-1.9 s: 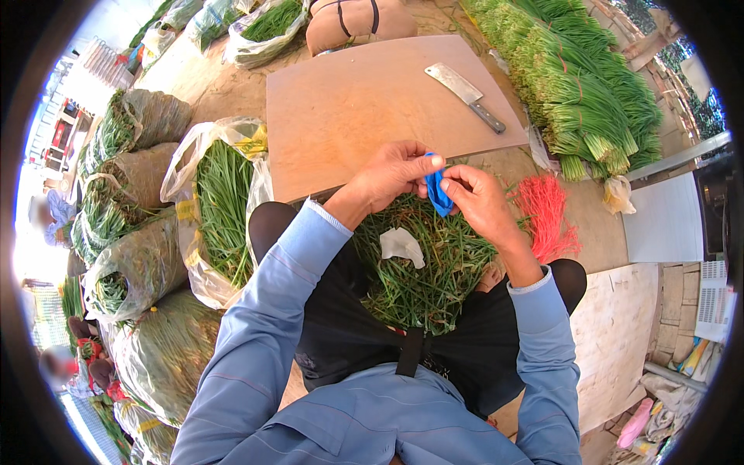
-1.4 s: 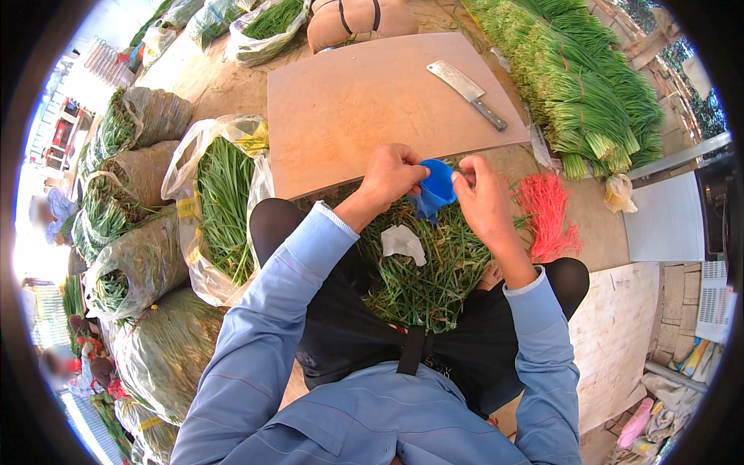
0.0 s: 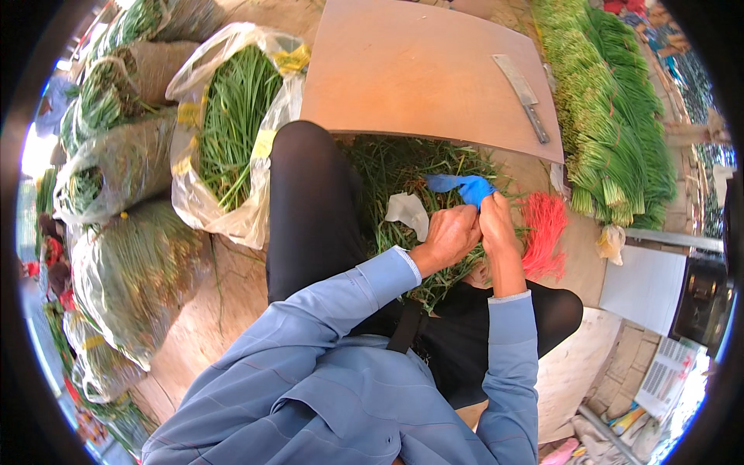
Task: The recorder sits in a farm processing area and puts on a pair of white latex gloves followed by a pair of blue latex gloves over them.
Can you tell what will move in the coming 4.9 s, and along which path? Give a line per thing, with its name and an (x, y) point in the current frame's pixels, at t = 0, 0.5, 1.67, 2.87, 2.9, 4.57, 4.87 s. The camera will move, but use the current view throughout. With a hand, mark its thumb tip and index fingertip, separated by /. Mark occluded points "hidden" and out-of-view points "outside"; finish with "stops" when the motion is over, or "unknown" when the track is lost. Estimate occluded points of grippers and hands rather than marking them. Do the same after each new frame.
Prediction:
blue latex glove: (465, 187) (463, 201) (464, 181) (443, 192) (443, 197) (459, 202) (454, 172)
left hand: (477, 213)/(468, 218) (480, 241)/(473, 243) (470, 204)/(457, 198) (472, 211)/(464, 207) (471, 209)/(462, 205) (473, 234)/(467, 232) (467, 224)/(463, 226)
right hand: (477, 183)/(467, 186) (474, 194)/(465, 198) (456, 204)/(451, 200) (440, 208)/(440, 200) (439, 208)/(439, 199) (444, 174)/(430, 170) (450, 162)/(433, 154)

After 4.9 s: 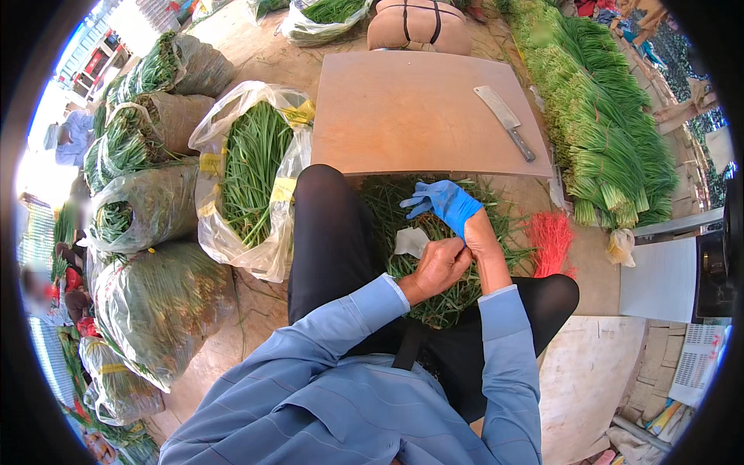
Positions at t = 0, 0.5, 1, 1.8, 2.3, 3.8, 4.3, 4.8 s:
blue latex glove: (448, 202) (454, 207) (459, 204) (465, 208) (470, 208) (469, 199) (482, 192) (474, 196)
left hand: (466, 248)/(463, 250) (450, 228)/(445, 223) (445, 222)/(438, 219) (464, 243)/(457, 229) (469, 240)/(465, 237) (466, 240)/(461, 238) (487, 236)/(475, 225) (464, 228)/(454, 222)
right hand: (442, 193)/(428, 189) (443, 201)/(446, 212) (442, 216)/(446, 212) (453, 185)/(437, 180) (446, 197)/(431, 186) (447, 178)/(438, 164) (469, 168)/(459, 156) (466, 165)/(460, 159)

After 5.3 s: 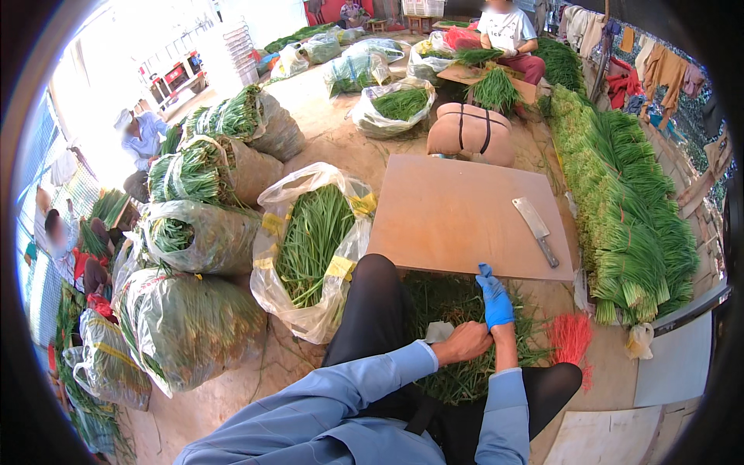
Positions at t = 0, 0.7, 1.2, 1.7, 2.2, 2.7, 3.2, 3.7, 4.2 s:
blue latex glove: (495, 299) (493, 293) (485, 299) (488, 302) (482, 306) (477, 314) (486, 309) (505, 308) (508, 310)
left hand: (489, 333)/(480, 334) (486, 328)/(483, 326) (486, 330)/(476, 333) (483, 337)/(473, 339) (485, 345)/(473, 347) (482, 354)/(470, 356) (487, 347)/(476, 347) (479, 300)/(478, 291) (487, 311)/(494, 288)
right hand: (482, 278)/(478, 270) (485, 274)/(482, 270) (469, 275)/(475, 282) (468, 278)/(472, 278) (469, 281)/(466, 276) (465, 288)/(460, 289) (494, 273)/(473, 273) (527, 276)/(500, 257) (521, 270)/(498, 256)

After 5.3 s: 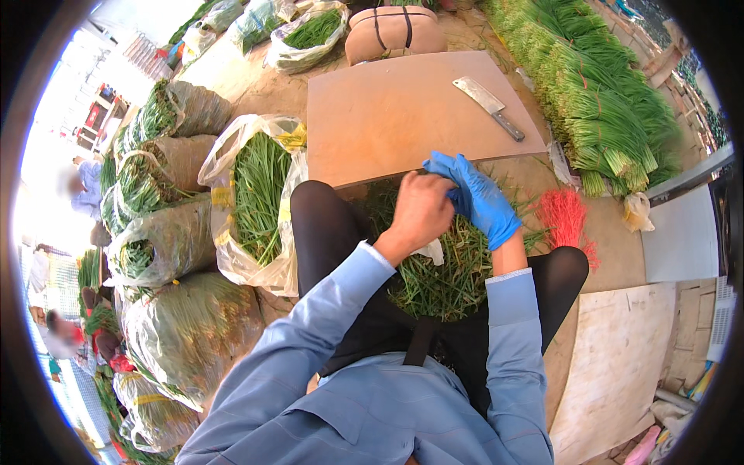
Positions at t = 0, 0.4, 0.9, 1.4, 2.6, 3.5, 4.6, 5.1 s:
blue latex glove: (479, 198) (466, 199) (464, 213) (476, 209) (464, 205) (498, 184) (514, 190) (521, 188)
left hand: (445, 192)/(446, 185) (423, 138)/(423, 134) (458, 178)/(436, 189) (475, 227)/(459, 212) (493, 252)/(492, 243) (484, 231)/(472, 222) (479, 169)/(476, 158) (494, 176)/(491, 172)
right hand: (462, 152)/(436, 150) (420, 179)/(438, 146) (421, 190)/(433, 170) (434, 199)/(440, 207) (439, 194)/(445, 197) (524, 137)/(487, 121) (552, 140)/(496, 108) (554, 140)/(496, 102)

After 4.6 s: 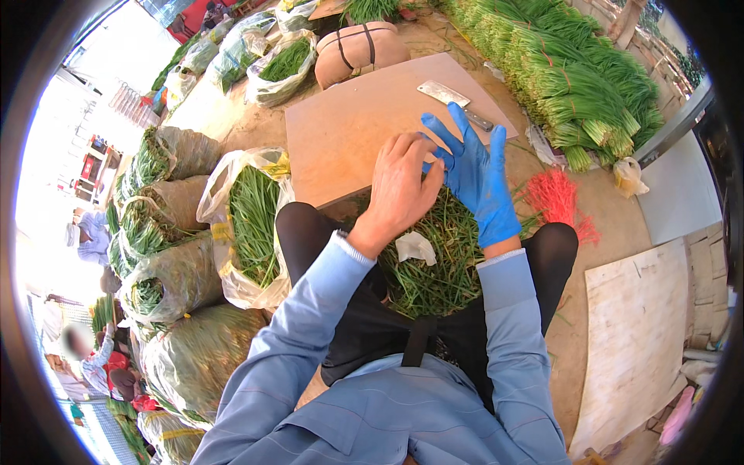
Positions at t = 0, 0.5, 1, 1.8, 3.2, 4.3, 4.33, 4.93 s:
blue latex glove: (479, 177) (485, 173) (456, 207) (445, 229) (443, 239) (453, 186) (457, 185) (461, 190)
left hand: (441, 164)/(437, 155) (458, 168)/(455, 165) (392, 137)/(394, 131) (438, 182)/(431, 178) (486, 255)/(483, 240) (472, 241)/(454, 234) (474, 240)/(456, 234) (490, 262)/(482, 262)
right hand: (506, 121)/(450, 104) (501, 119)/(445, 98) (403, 187)/(403, 152) (414, 202)/(416, 184) (427, 230)/(433, 231) (452, 129)/(430, 133) (455, 127)/(430, 130) (441, 144)/(423, 146)

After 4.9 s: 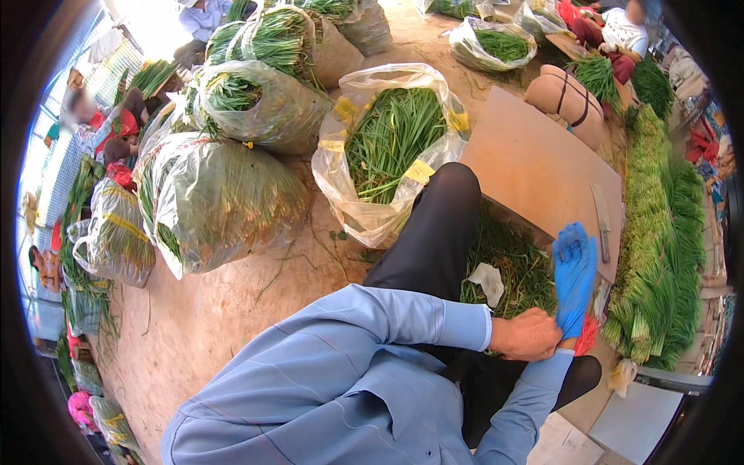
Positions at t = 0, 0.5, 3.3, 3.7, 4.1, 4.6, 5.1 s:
blue latex glove: (573, 277) (571, 309) (539, 423) (606, 414) (645, 237) (580, 212) (584, 204)
red plastic string: hidden hidden (566, 396) (636, 376) (640, 170) (525, 168) (531, 159)
left hand: (547, 339)/(540, 334) (368, 185)/(368, 200) unknown
right hand: (588, 235)/(575, 222) (556, 281)/(549, 287) (551, 407)/(550, 406) (620, 389)/(618, 386) (632, 197)/(627, 191) (567, 188)/(566, 191) (573, 183)/(573, 178)

